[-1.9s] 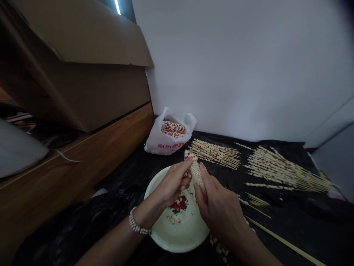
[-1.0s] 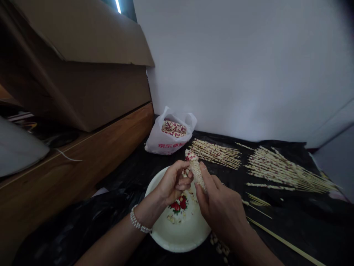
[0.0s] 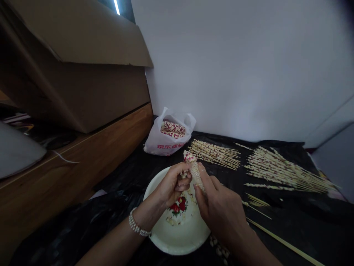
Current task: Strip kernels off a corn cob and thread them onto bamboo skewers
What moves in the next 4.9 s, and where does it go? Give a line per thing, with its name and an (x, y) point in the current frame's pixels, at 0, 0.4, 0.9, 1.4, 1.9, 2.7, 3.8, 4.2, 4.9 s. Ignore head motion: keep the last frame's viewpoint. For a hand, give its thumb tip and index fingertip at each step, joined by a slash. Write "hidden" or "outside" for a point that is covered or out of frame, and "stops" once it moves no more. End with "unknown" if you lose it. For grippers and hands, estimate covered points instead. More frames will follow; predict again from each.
left hand: (191, 165)/(188, 171) (193, 159)/(189, 174) (193, 161)/(189, 177) (190, 169)/(187, 177) (192, 159)/(190, 170) (190, 174)/(187, 171) (185, 164)/(185, 167) (184, 166)/(181, 168) (188, 156)/(189, 166)

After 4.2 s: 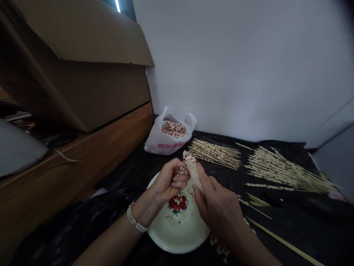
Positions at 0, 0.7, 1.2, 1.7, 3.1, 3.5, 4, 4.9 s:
left hand: (185, 166)/(182, 168) (189, 155)/(190, 166) (187, 163)/(186, 170) (191, 156)/(190, 170) (194, 159)/(188, 174) (192, 162)/(189, 176) (193, 158)/(191, 172) (192, 160)/(187, 171)

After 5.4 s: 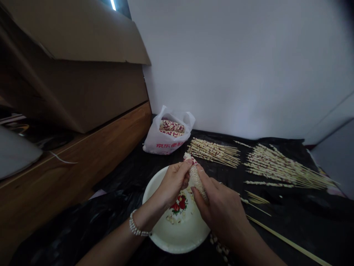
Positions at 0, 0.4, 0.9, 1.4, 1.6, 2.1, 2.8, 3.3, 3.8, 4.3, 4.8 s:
left hand: (193, 159)/(187, 175) (193, 162)/(186, 176) (195, 163)/(189, 177) (187, 159)/(189, 169) (191, 158)/(189, 171) (191, 164)/(188, 174) (189, 158)/(189, 167) (189, 156)/(187, 170) (188, 159)/(187, 170) (194, 162)/(187, 176) (190, 165)/(189, 173)

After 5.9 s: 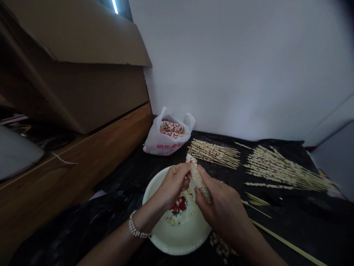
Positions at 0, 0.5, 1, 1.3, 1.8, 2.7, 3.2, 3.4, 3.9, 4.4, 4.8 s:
corn cob: (199, 180) (197, 175) (197, 173) (197, 173) (196, 171) (203, 178) (234, 170) (237, 172) (251, 190) (270, 204) (288, 217)
bamboo skewer partly threaded with kernels: (244, 202) (244, 202) (244, 202) (244, 202) (244, 202) (244, 202) (244, 202) (244, 202) (244, 202) (244, 202) (234, 200)
handful of corn kernels: (183, 175) (182, 174) (183, 173) (183, 173) (184, 171) (183, 175) (187, 187) (186, 209) (182, 210) stops
left hand: (193, 165)/(188, 177) (189, 164)/(189, 171) (193, 162)/(190, 175) (194, 164)/(191, 175) (189, 161)/(188, 170) (190, 168)/(192, 171) (197, 190)/(197, 199) (195, 198)/(197, 205) (189, 194)/(202, 187) (187, 196)/(201, 194) (184, 193)/(192, 191)
right hand: (199, 189)/(197, 167) (203, 184)/(198, 163) (206, 185)/(198, 166) (207, 185)/(199, 166) (204, 182)/(198, 164) (205, 184)/(201, 165) (236, 175)/(233, 170) (237, 176)/(234, 172) (255, 193)/(248, 188) unknown

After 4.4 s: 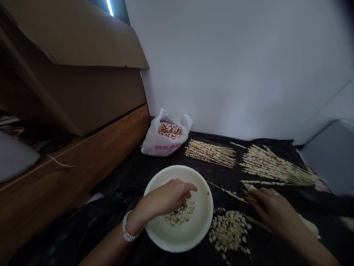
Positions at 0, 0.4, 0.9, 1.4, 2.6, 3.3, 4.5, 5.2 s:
corn cob: (265, 201) (282, 212) stops
bamboo skewer partly threaded with kernels: (231, 194) (232, 194) (236, 192) (225, 204) (226, 231) (215, 236) (211, 239) (213, 234)
handful of corn kernels: (181, 211) (181, 211) (186, 202) (187, 198) (177, 189) (173, 187) stops
left hand: (186, 196)/(199, 194) (183, 193)/(191, 191) (189, 222)/(196, 206) (191, 201)/(191, 200) (175, 181)/(183, 178) (177, 179)/(180, 171) (179, 181)/(178, 169) (178, 180)/(177, 167)

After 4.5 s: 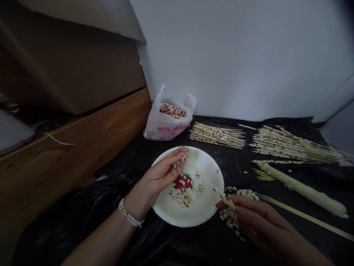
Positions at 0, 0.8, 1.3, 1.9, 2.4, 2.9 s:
handful of corn kernels: (176, 164) (179, 163) (177, 165) (176, 163) (180, 167) (183, 170)
left hand: (183, 157)/(182, 147) (182, 156)/(181, 145) (182, 158)/(181, 147) (181, 156)/(180, 147) (186, 160)/(187, 150) (190, 162)/(191, 156)
right hand: (232, 207)/(218, 211) (230, 206)/(219, 204) (230, 207)/(218, 208) (227, 205)/(215, 208) (230, 201)/(221, 200) unknown

